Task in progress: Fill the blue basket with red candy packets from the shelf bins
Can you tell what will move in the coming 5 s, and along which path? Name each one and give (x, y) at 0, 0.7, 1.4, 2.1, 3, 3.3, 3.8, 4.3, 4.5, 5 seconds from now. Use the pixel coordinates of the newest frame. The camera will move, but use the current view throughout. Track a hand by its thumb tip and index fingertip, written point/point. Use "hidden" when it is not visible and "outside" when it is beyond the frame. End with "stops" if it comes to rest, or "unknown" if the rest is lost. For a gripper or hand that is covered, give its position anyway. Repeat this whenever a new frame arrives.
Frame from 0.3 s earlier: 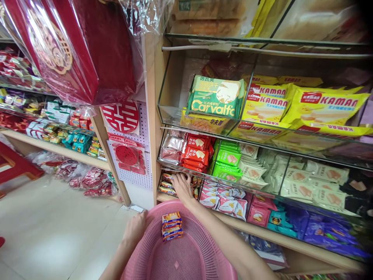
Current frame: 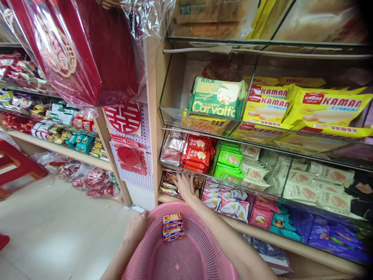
bunch of orange and blue snack packets: hidden hidden hidden hidden (182, 228) (184, 247) (195, 276) (189, 262) (187, 258) (186, 252)
left hand: (153, 217)/(147, 220) (153, 217)/(147, 220) (153, 217)/(147, 220) (152, 217)/(147, 220) (160, 212)/(161, 207) (170, 239)/(183, 219) outside/(194, 267) (188, 277)/(193, 250) (188, 274)/(192, 245) (190, 267)/(190, 246)
right hand: (175, 179)/(176, 172) (174, 179)/(176, 173) (173, 181)/(173, 171) (172, 183)/(172, 172) (182, 231)/(179, 223) (186, 250)/(180, 245) outside/(186, 275) (199, 276)/(183, 255) (199, 274)/(183, 249) (197, 277)/(183, 247)

